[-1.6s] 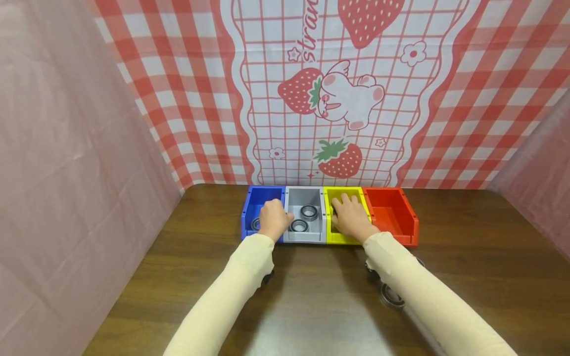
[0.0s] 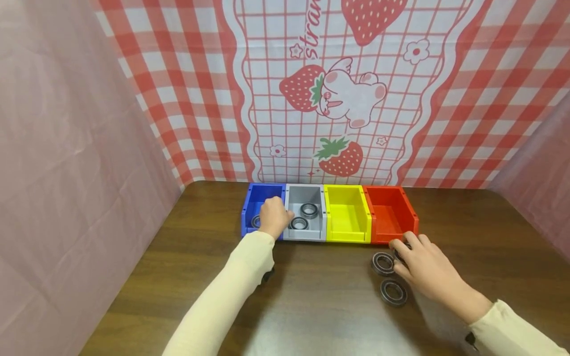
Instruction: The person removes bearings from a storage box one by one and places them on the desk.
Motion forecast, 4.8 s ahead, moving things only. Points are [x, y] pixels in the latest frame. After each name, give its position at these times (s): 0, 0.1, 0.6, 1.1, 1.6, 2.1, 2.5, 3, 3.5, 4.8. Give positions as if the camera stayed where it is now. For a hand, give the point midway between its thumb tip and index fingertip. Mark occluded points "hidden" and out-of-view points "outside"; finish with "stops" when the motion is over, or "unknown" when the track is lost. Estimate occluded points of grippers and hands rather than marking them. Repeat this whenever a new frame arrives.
steel ball bearing: [400, 253] [405, 260] [421, 280] [422, 290] stops
left hand: [292, 213] [292, 213] [292, 213] [293, 213] [292, 214] [292, 214] [292, 214] [292, 213] [291, 212] [315, 212]
right hand: [396, 253] [401, 259] [416, 279] [415, 288] [414, 288] [398, 259] [373, 215] [368, 208] stops

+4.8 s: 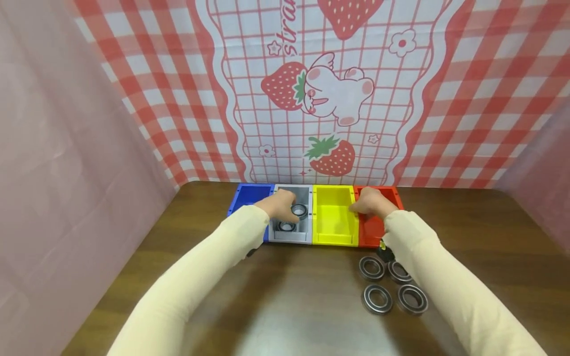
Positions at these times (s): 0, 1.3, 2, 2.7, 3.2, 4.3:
steel ball bearing: [287, 225] hidden [293, 221] [292, 248] [300, 264] [299, 264]
left hand: [301, 213] [300, 222] [308, 221] [307, 247] [314, 264] [314, 263]

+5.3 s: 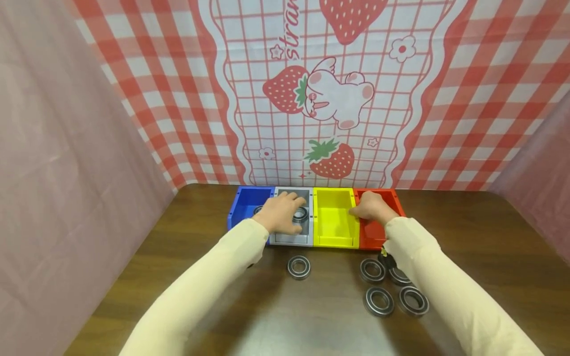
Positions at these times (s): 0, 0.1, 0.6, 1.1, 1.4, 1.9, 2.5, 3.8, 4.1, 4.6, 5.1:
steel ball bearing: [299, 214] [299, 214] [303, 215] [302, 218] [303, 219] hidden hidden [285, 231] [279, 243] [273, 261] [274, 264]
left hand: [309, 215] [310, 213] [310, 215] [310, 217] [311, 215] [312, 213] [312, 216] [298, 231] [291, 245] [286, 263] [286, 267]

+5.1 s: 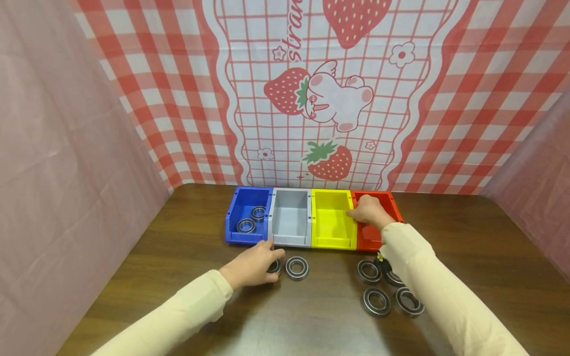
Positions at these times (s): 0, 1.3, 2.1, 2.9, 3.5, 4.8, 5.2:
steel ball bearing: [246, 226] [246, 226] [246, 226] [246, 226] hidden [252, 216] [250, 223]
left hand: [285, 268] [280, 259] [259, 211] [260, 217] [260, 222] [264, 214] [263, 221]
right hand: [355, 214] [355, 215] [333, 201] [314, 219] stops

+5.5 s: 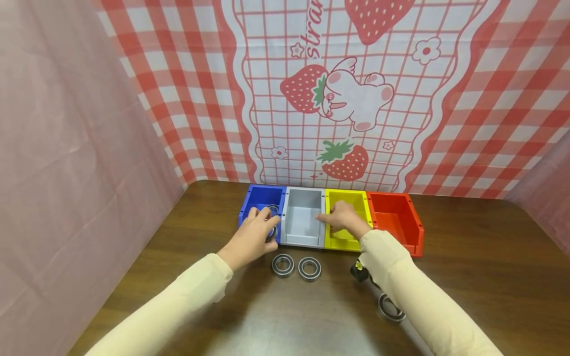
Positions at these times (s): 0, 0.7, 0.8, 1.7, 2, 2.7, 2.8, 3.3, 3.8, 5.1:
steel ball bearing: [268, 232] [298, 265] [301, 272] [312, 296] [313, 303] stops
left hand: [283, 232] [311, 268] [313, 273] [323, 300] [324, 306] [322, 286] [318, 276] [280, 211] stops

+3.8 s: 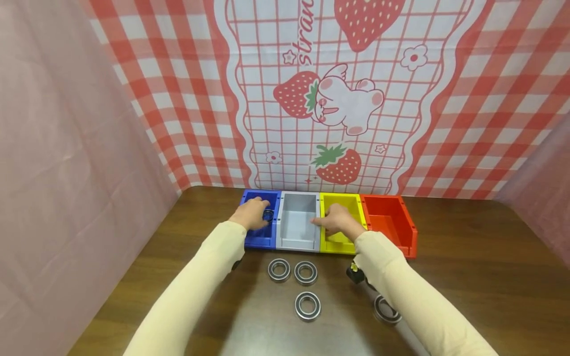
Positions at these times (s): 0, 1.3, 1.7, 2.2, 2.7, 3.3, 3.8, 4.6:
steel ball bearing: [267, 215] hidden [264, 218] [260, 222] [264, 252] [274, 287] [279, 296] hidden
left hand: [274, 213] [276, 215] [277, 214] [275, 221] [278, 251] [287, 288] [292, 297] unknown

